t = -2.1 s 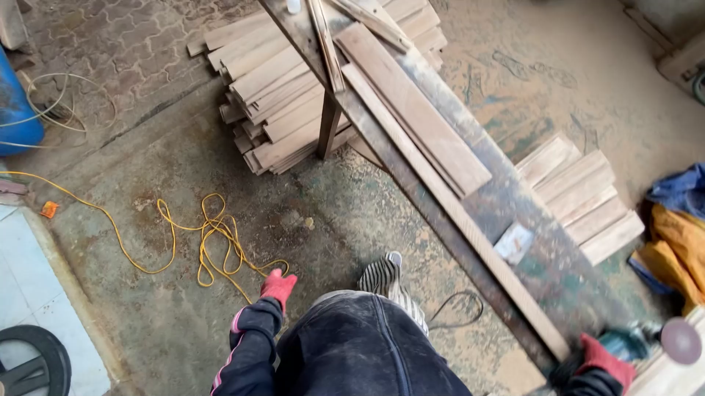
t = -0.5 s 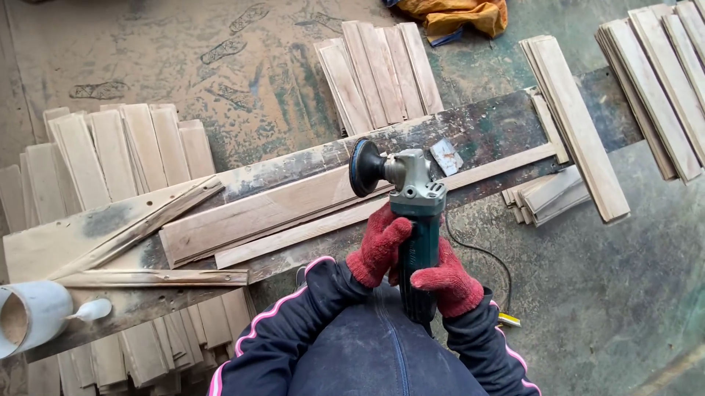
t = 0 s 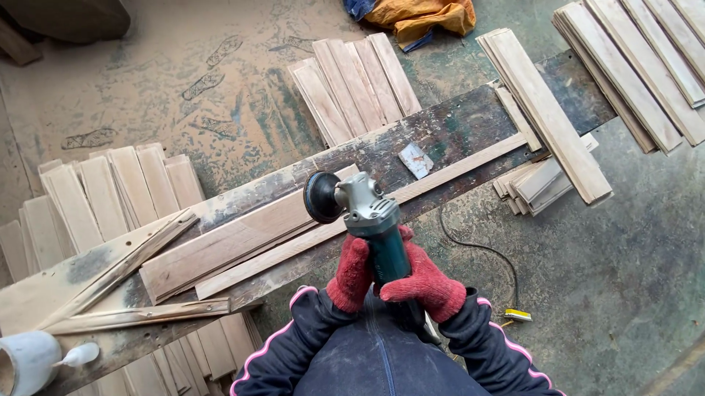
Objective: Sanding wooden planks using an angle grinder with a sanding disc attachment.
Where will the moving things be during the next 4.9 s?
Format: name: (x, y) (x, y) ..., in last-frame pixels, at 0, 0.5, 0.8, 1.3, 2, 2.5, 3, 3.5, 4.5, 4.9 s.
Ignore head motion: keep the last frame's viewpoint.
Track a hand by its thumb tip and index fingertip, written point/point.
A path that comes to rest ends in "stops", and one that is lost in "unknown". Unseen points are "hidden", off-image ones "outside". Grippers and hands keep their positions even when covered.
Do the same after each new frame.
teal angle grinder with sanding disc: (378, 233) (367, 219) (376, 212) (377, 224) (412, 218) (409, 218) (387, 221) (339, 221) (299, 212) (377, 184)
wide grooved wooden plank: (253, 234) (253, 234) (253, 234) (253, 234) (253, 234) (253, 234) (253, 234) (253, 234) (253, 234) (243, 194)
left hand: (364, 241)/(387, 211) (345, 232)/(358, 212) (352, 220)/(381, 202) (401, 243)/(390, 213) (418, 240)/(409, 217) (435, 238)/(422, 217) (408, 239)/(408, 224) (374, 234)/(362, 230) (328, 224)/(323, 220) (273, 171)/(230, 162)
right hand: (371, 304)/(372, 253) (356, 280)/(365, 221) (363, 272)/(378, 214) (429, 235)/(443, 208) (394, 234)/(420, 185) (403, 233)/(432, 185) (406, 298)/(398, 265) (359, 287)/(369, 261) (305, 272)/(321, 252) (359, 264)/(364, 230)

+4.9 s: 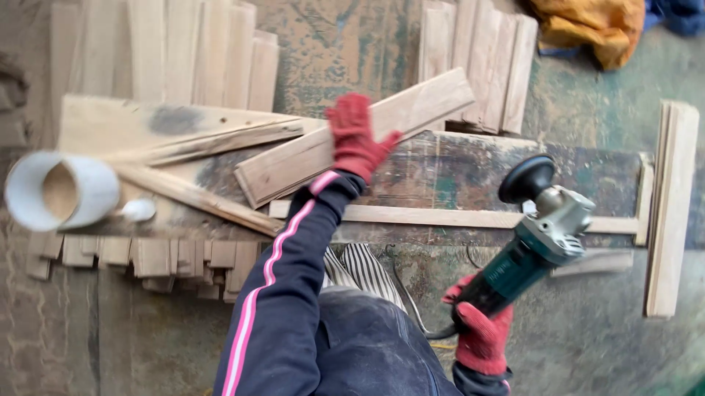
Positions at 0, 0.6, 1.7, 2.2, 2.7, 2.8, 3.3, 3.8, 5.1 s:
teal angle grinder with sanding disc: (534, 249) (565, 271) (400, 204) (405, 207) (395, 206) (390, 205) (368, 196) (332, 189) (372, 192)
wide grooved wooden plank: (355, 137) (345, 161) (358, 190) stops
left hand: (399, 134)/(364, 94) (360, 165)/(353, 132) (423, 233)/(410, 220) (424, 234)/(417, 223) (414, 233)/(408, 223) (410, 231)/(405, 221) (393, 221)/(389, 210) (362, 213)/(360, 204) (394, 219)/(389, 211)
right hand: (463, 310)/(480, 275) (501, 321)/(513, 292) (385, 281)/(406, 260) (381, 277)/(406, 263) (373, 278)/(399, 261) (370, 278)/(395, 259) (351, 271)/(375, 251) (321, 268)/(345, 239) (358, 268)/(388, 222)

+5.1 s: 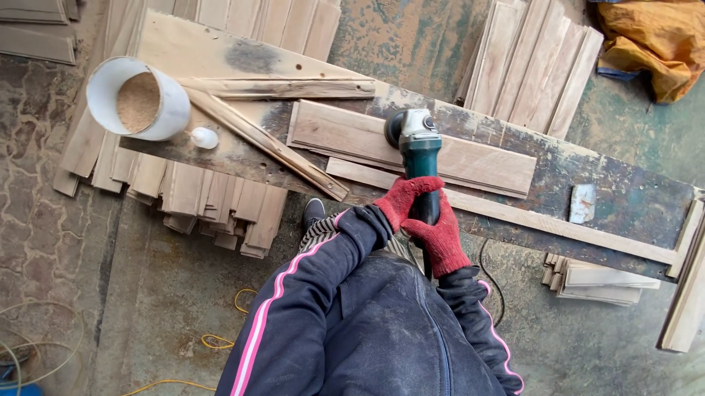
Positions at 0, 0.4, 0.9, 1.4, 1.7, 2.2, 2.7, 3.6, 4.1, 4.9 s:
teal angle grinder with sanding disc: (420, 155) (436, 163) (377, 148) (329, 143) (367, 145) (396, 149) (343, 132) (432, 161) (364, 151) (400, 166)
left hand: (437, 184)/(429, 179) (450, 195)/(442, 186) (399, 173)/(394, 168) (362, 160)/(358, 161) (393, 171)/(389, 167) (416, 177)/(409, 173) (371, 154)/(367, 152) (445, 190)/(439, 186) (390, 174)/(385, 170) (420, 192)/(415, 187)
right hand: (398, 222)/(428, 187) (411, 227)/(434, 210) (363, 220)/(389, 185) (317, 222)/(351, 167) (353, 221)/(379, 185) (377, 221)/(407, 183) (335, 206)/(365, 156) (406, 225)/(430, 206) (348, 222)/(373, 190) (379, 232)/(405, 207)

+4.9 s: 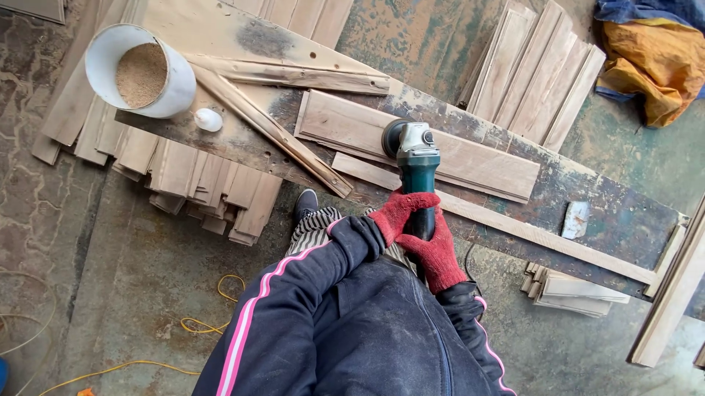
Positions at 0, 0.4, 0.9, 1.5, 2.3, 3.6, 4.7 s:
teal angle grinder with sanding disc: (418, 171) (407, 163) (435, 159) (402, 151) (410, 155) (384, 155) (393, 152)
left hand: (434, 198)/(428, 192) (431, 191)/(420, 186) (450, 190)/(441, 184) (421, 179)/(415, 177) (427, 183)/(421, 179) (403, 182)/(400, 177) (410, 180)/(406, 175)
right hand: (392, 235)/(418, 212) (383, 227)/(414, 195) (413, 225)/(441, 194) (381, 224)/(416, 183) (387, 222)/(424, 185) (364, 224)/(399, 186) (372, 221)/(403, 183)

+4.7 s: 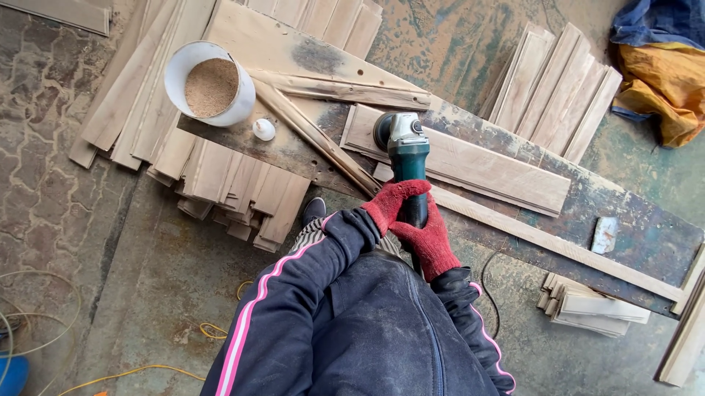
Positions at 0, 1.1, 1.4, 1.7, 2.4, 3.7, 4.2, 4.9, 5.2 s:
teal angle grinder with sanding disc: (409, 160) (388, 150) (411, 153) (442, 162) (395, 161) (392, 165) (428, 159) (409, 154) (452, 168)
left hand: (424, 187)/(420, 183) (409, 176)/(404, 175) (429, 182)/(423, 177) (452, 191)/(447, 188) (416, 187)/(413, 184) (414, 188)/(409, 188) (442, 184)/(435, 184) (425, 180)/(421, 181) (461, 195)/(453, 194)
right hand: (387, 227)/(417, 190) (371, 224)/(399, 184) (389, 222)/(415, 190) (411, 224)/(436, 206) (373, 232)/(402, 194) (374, 234)/(406, 191) (397, 228)/(422, 204) (386, 224)/(418, 185) (413, 227)/(439, 213)

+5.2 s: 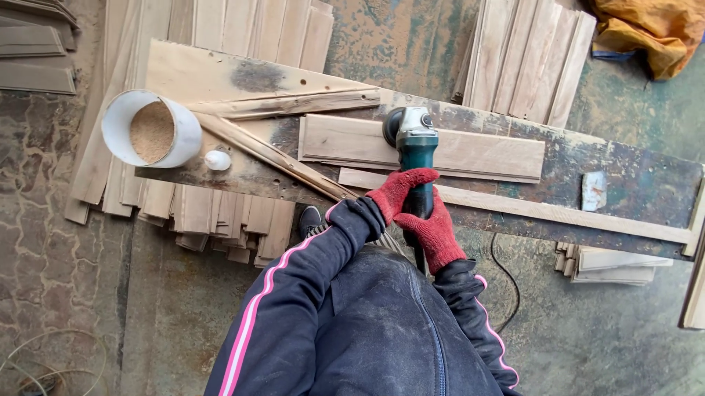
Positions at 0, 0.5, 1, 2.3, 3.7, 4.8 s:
teal angle grinder with sanding disc: (416, 150) (389, 148) (352, 151) (356, 169) (350, 176) (358, 150)
left hand: (431, 176)/(426, 175) (410, 172)/(403, 170) (377, 170)/(376, 172) (379, 186)/(379, 185) (375, 189)/(374, 187) (377, 151)/(380, 156)
right hand: (383, 218)/(411, 198) (366, 224)/(391, 194) (343, 229)/(368, 179) (341, 246)/(372, 194) (343, 242)/(372, 193) (352, 226)/(376, 202)

